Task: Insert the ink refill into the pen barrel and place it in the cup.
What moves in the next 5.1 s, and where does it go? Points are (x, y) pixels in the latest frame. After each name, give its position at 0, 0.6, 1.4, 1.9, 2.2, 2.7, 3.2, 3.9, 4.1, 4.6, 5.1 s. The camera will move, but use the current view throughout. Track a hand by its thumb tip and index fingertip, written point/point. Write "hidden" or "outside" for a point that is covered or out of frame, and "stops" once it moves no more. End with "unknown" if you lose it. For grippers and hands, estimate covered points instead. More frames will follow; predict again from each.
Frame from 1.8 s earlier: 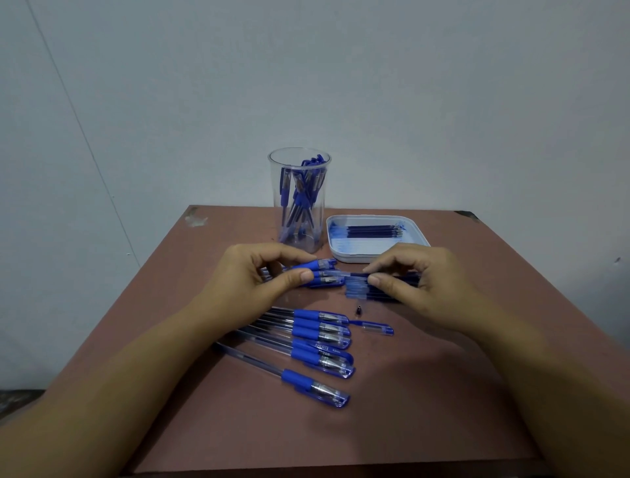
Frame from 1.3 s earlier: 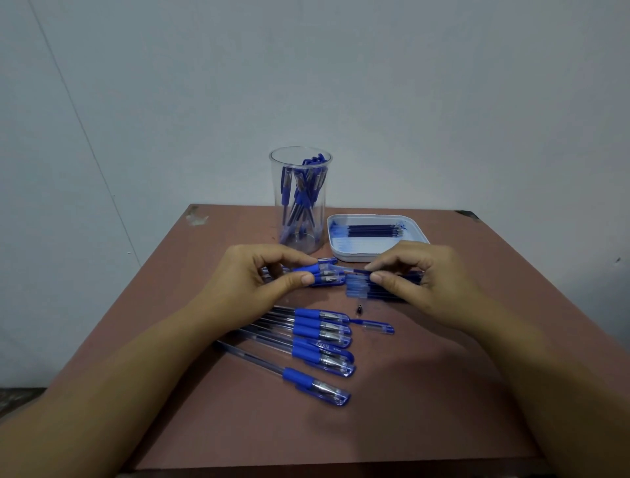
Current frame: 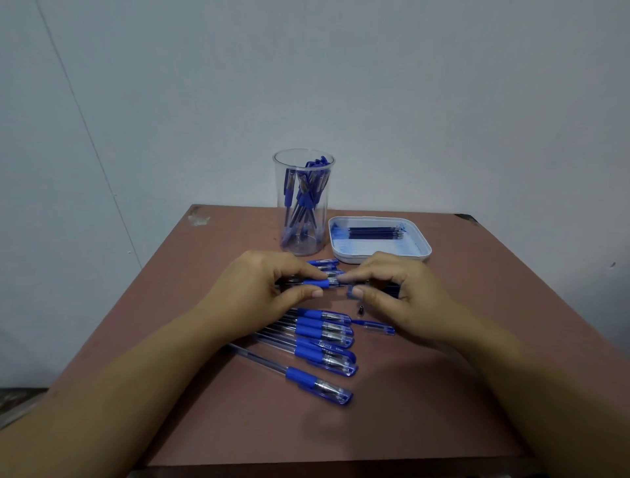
small metal pen tip: (360, 310) (354, 299) (344, 284) (341, 283) (342, 284) (345, 285) (345, 283) (332, 276) (333, 275) (336, 278) hidden
clear pen cap with blue clip: (378, 327) (378, 327) (378, 327) (378, 327) (378, 327) (378, 327) (378, 327) (378, 299) (379, 273) (356, 278) (340, 283)
right hand: (351, 290)/(336, 276) (360, 301)/(358, 300) (344, 285)/(340, 278) (343, 283)/(341, 277) (344, 286)/(339, 276) (342, 288)/(339, 275) (343, 284)/(344, 279) (374, 308)/(375, 300) (376, 281)/(376, 278) (354, 281)/(345, 270) (341, 282)/(334, 275)

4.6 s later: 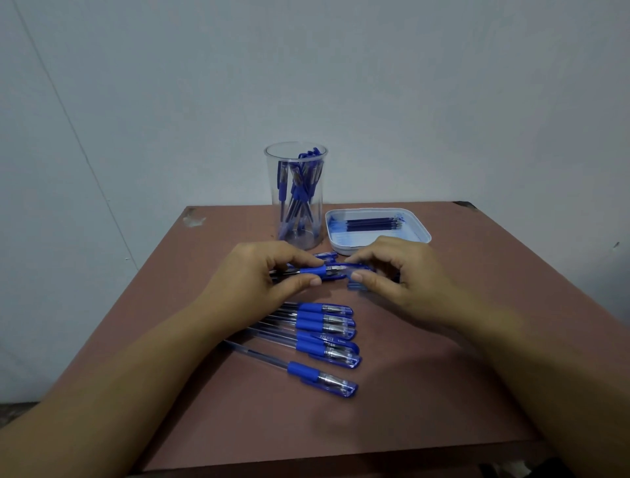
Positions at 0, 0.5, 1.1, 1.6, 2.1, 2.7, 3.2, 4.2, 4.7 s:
clear pen barrel with blue grip: (296, 272) (300, 277) (352, 164) (324, 134) (298, 187) hidden hidden hidden hidden
clear pen cap with blue clip: (355, 268) (339, 274) (400, 154) (355, 114) (300, 156) hidden hidden hidden hidden
clear pen barrel with blue grip: hidden hidden hidden hidden hidden hidden (289, 274) (308, 254) (308, 269)
left hand: (319, 279)/(325, 260) (323, 278)/(325, 264) (287, 221)/(269, 158) (303, 222)/(283, 146) (298, 224)/(285, 151) (331, 322)/(318, 239) (330, 332)/(313, 270) (339, 259)/(341, 237) (323, 268)/(338, 250)
right hand: (353, 271)/(344, 261) (340, 273)/(332, 267) (390, 157)/(390, 143) (344, 120)/(360, 108) (305, 153)/(302, 154) (344, 263)/(336, 252) (326, 276)/(324, 264) (358, 231)/(354, 243) (359, 260)/(351, 254)

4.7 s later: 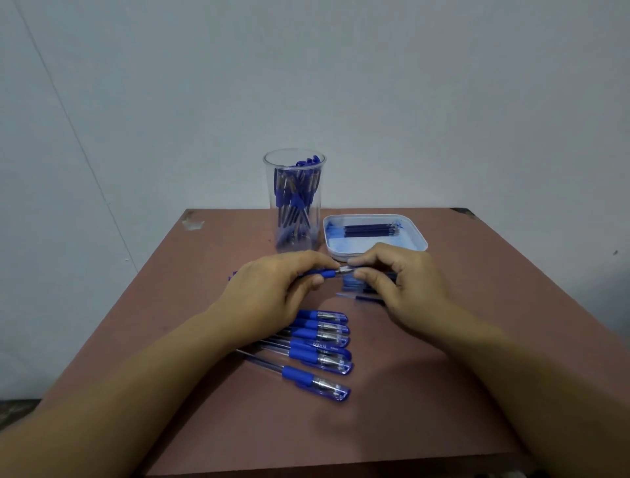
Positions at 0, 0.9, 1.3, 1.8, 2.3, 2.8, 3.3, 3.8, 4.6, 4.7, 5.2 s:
clear pen barrel with blue grip: (303, 277) (302, 284) (295, 281) (291, 277) (291, 280) (296, 286) (294, 282) (294, 282) (293, 282) (293, 281) (289, 276)
clear pen cap with blue clip: (345, 269) (349, 275) (345, 274) (362, 274) (362, 314) stops
left hand: (319, 276)/(334, 257) (324, 281)/(334, 271) (327, 280)/(335, 268) (315, 274)/(330, 264) (314, 283)/(327, 264) (317, 291)/(330, 272) (317, 287)/(329, 267) (316, 284)/(328, 267) (317, 287)/(329, 267) (317, 286)/(328, 267) (312, 280)/(323, 263)
right hand: (355, 268)/(346, 261) (346, 277)/(347, 270) (345, 273)/(346, 272) (365, 271)/(367, 272) (362, 317)/(370, 311) (338, 284)/(338, 284) (337, 280)/(337, 274) (334, 286)/(336, 269) (339, 278)/(337, 273) (336, 281)/(335, 270) (348, 275)/(342, 267)

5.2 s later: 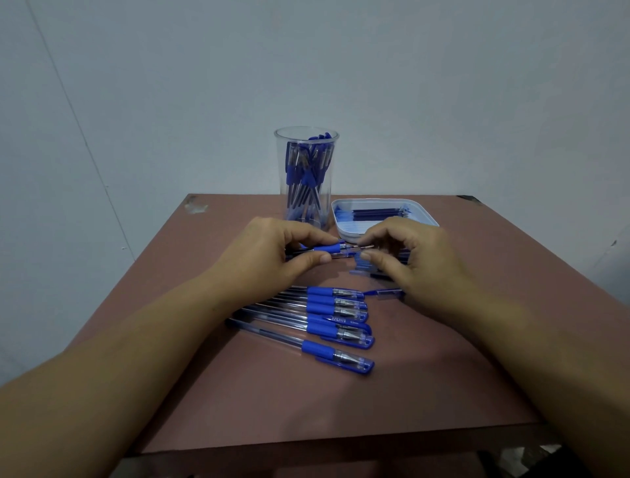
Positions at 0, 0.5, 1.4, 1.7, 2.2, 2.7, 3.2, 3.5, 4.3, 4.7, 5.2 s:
clear pen barrel with blue grip: (306, 249) (303, 247) (302, 249) (310, 256) (310, 257) (308, 257) (297, 245) stops
small metal pen tip: (367, 246) (368, 279) stops
blue ink refill: (313, 248) (311, 246) (309, 248) (318, 255) (344, 255) (371, 255) (413, 241) (411, 252) (397, 252) stops
blue ink refill: hidden hidden hidden hidden hidden hidden hidden hidden hidden (370, 219) (380, 207)
left hand: (328, 256)/(339, 238) (323, 254)/(334, 234) (323, 254)/(333, 236) (331, 263)/(341, 245) (331, 265)/(341, 245) (331, 266)/(341, 246) (318, 252)/(331, 237) (316, 251)/(328, 234) stops
right hand: (364, 252)/(359, 243) (369, 273)/(358, 277) (378, 301)/(382, 292) (366, 248)/(365, 242) (363, 258)/(361, 245) (367, 260)/(363, 250) (415, 244)/(416, 244) (416, 254)/(417, 252) (384, 213)/(379, 211) (379, 223)/(370, 213) (378, 207)/(378, 207)

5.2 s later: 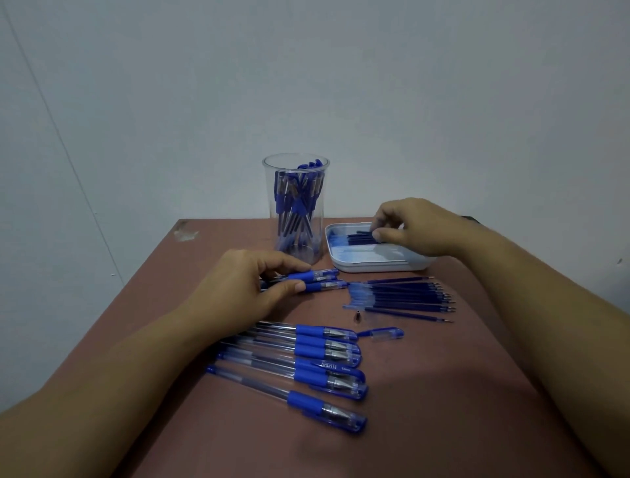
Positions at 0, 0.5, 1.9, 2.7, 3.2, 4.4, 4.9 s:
clear pen barrel with blue grip: (282, 279) (281, 274) (287, 280) (290, 281) (289, 281) (298, 285) (297, 282)
small metal pen tip: (357, 316) (357, 316) (357, 316) (357, 316) (354, 314) (342, 283) (344, 277)
blue ink refill: (374, 235) (391, 268) (363, 274) (312, 279) (298, 281) hidden hidden
left hand: (304, 285)/(315, 271) (305, 280)/(315, 262) (310, 286)/(321, 266) (313, 289)/(325, 268) (312, 289)/(324, 268) (321, 291)/(332, 271) (320, 288)/(332, 268)
right hand: (373, 234)/(373, 234) (379, 275)/(378, 269) (365, 278)/(361, 272) (353, 280)/(353, 276) (349, 319)/(342, 310) (337, 280)/(334, 284) (337, 289)/(335, 263)

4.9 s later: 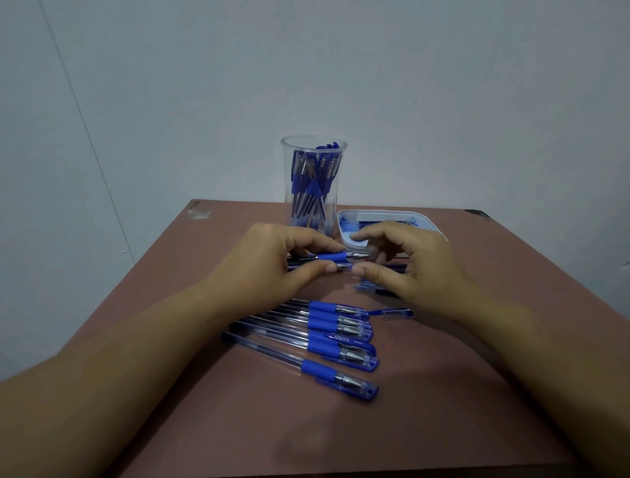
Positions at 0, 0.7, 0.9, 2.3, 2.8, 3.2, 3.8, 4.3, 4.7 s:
clear pen barrel with blue grip: (312, 258) (314, 260) (315, 262) (308, 255) (315, 261) (326, 247) (365, 107) (315, 182) hidden
clear pen cap with blue clip: (395, 313) (395, 313) (395, 313) (379, 252) (359, 259) (374, 235) (418, 83) (317, 148) hidden
left hand: (335, 265)/(347, 246) (337, 268)/(349, 249) (336, 268)/(348, 249) (332, 264)/(344, 244) (332, 266)/(340, 248) (343, 257)/(350, 229) (315, 201)/(294, 129) (317, 200)/(298, 134) (321, 229)/(293, 157)
right hand: (351, 266)/(351, 241) (353, 267)/(353, 247) (353, 262)/(354, 260) (370, 257)/(370, 246) (356, 263)/(350, 256) (357, 240)/(356, 231) (394, 93)/(422, 80) (323, 136)/(318, 147) (351, 187)/(345, 171)

